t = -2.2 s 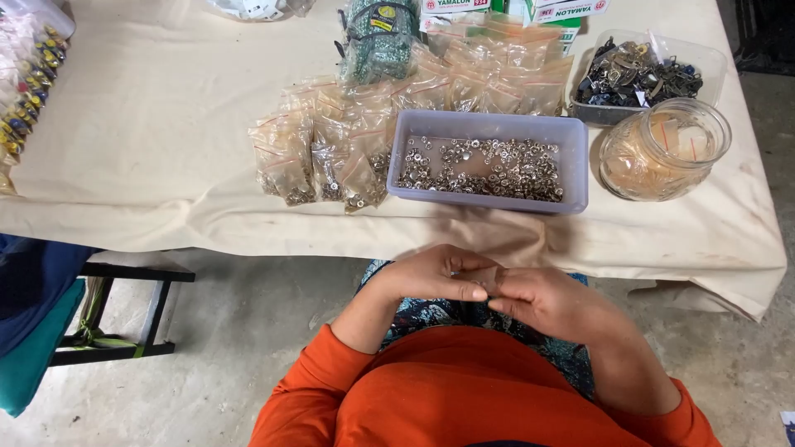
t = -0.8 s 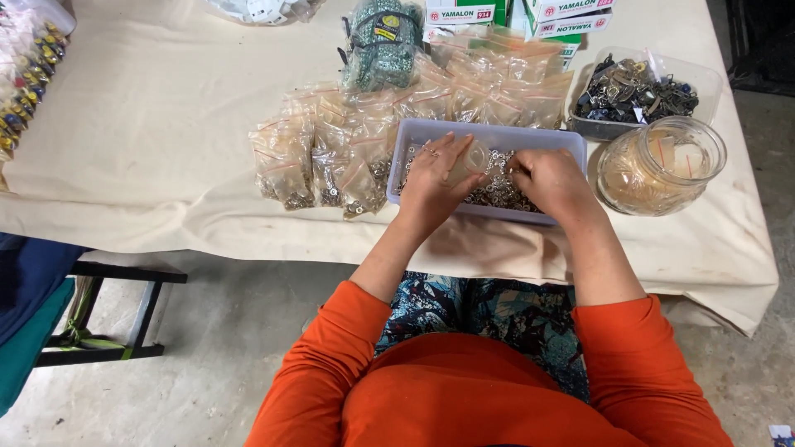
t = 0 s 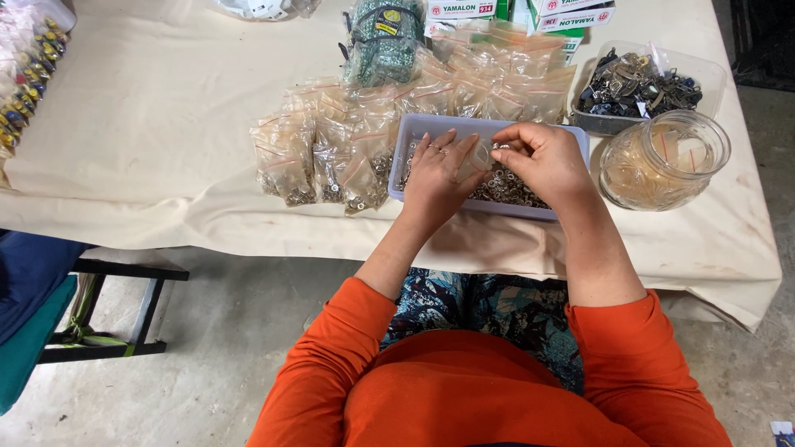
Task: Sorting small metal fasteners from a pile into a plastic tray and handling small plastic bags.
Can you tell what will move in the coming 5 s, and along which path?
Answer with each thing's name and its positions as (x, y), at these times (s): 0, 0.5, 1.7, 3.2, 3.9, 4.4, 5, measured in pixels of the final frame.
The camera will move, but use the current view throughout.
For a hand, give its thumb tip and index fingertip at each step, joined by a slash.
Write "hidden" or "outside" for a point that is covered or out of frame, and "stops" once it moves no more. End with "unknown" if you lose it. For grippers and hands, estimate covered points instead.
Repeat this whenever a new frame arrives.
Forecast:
right hand: (500, 156)/(494, 142) (514, 153)/(506, 146) (498, 150)/(492, 135) (504, 145)/(500, 144) (524, 198)/(526, 180) (519, 162)/(522, 155) (524, 197)/(528, 173)

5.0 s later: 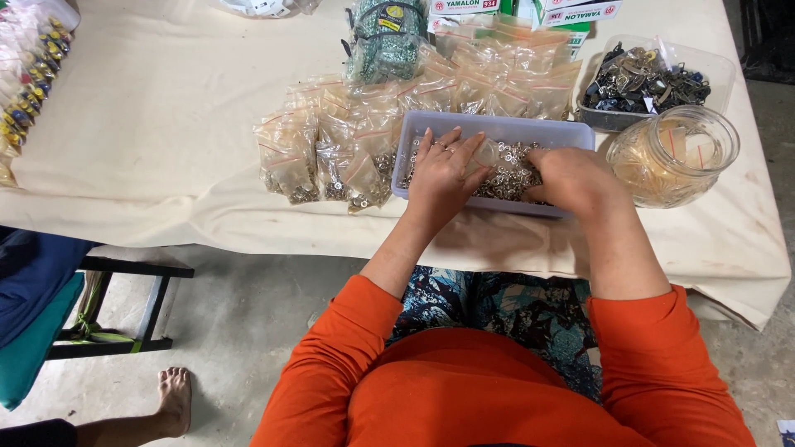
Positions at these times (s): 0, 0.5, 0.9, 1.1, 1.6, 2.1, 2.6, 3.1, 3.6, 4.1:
small silver snap fastener: hidden hidden (521, 157) (525, 154) (498, 145) (492, 149) (496, 148) hidden hidden hidden
right hand: (528, 194)/(532, 170) (522, 183)/(519, 185) (531, 155)/(520, 153) (532, 155)/(519, 146) (508, 151)/(496, 145) (500, 145)/(490, 137) (502, 142)/(493, 140) (513, 178)/(506, 172) (523, 147)/(519, 141) (504, 148)/(497, 141)

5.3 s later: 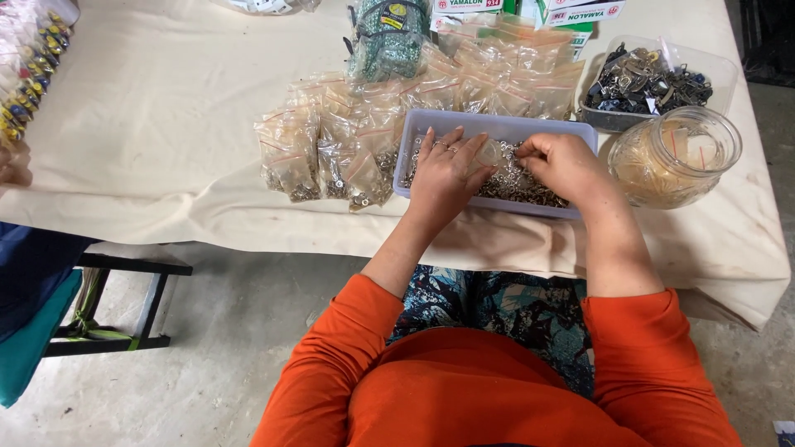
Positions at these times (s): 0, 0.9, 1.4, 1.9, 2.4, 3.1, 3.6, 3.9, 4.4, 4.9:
right hand: (526, 161)/(520, 159) (502, 146)/(493, 136) (515, 203)/(519, 170) (519, 177)/(512, 170) (529, 151)/(526, 142) (530, 142)/(518, 136) (511, 158)/(506, 147) (504, 171)/(501, 162) (509, 173)/(507, 168) (508, 174)/(505, 169)

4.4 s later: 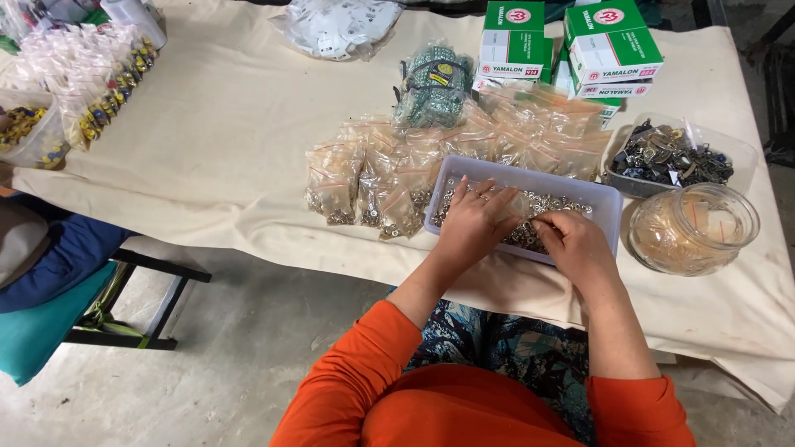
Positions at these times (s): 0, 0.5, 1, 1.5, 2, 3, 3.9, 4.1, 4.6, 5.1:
right hand: (536, 225)/(534, 220) (536, 226)/(533, 221) (537, 225)/(534, 218) (536, 247)/(536, 229) (547, 209)/(542, 200) (541, 235)/(540, 227) (535, 199)/(528, 191) (537, 201)/(529, 195) (527, 245)/(534, 221) (547, 225)/(546, 221)

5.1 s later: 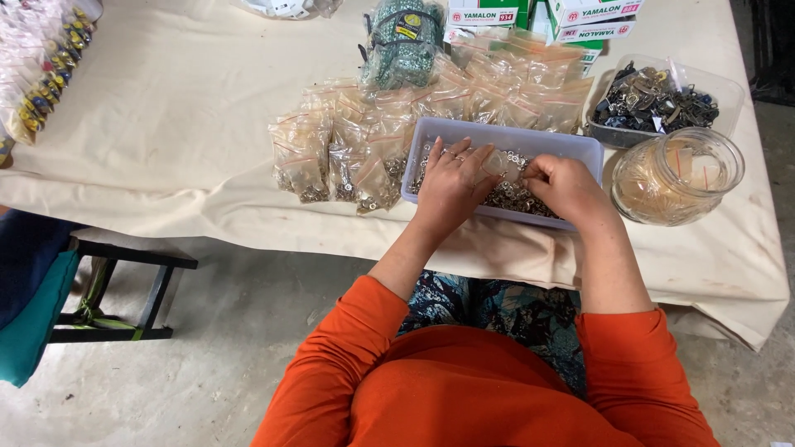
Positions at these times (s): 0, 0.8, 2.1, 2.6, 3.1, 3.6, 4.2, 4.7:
small silver snap fastener: hidden hidden (528, 164) (517, 151) hidden hidden hidden hidden
right hand: (527, 183)/(526, 180) (513, 161)/(507, 156) (534, 167)/(529, 167) (518, 161)/(514, 154) (511, 206)/(505, 182) (528, 175)/(521, 170) (520, 154)/(514, 144) (518, 166)/(511, 154)

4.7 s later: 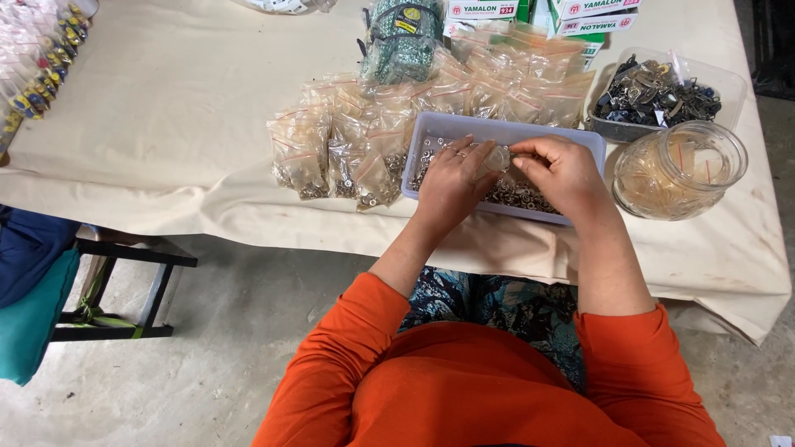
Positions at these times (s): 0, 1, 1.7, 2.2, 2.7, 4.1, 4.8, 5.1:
right hand: (520, 161)/(512, 150) (537, 165)/(529, 156) (514, 151)/(508, 141) (507, 155)/(500, 146) (511, 203)/(509, 199) (513, 186)/(508, 177) (530, 148)/(531, 142) (513, 156)/(508, 147)

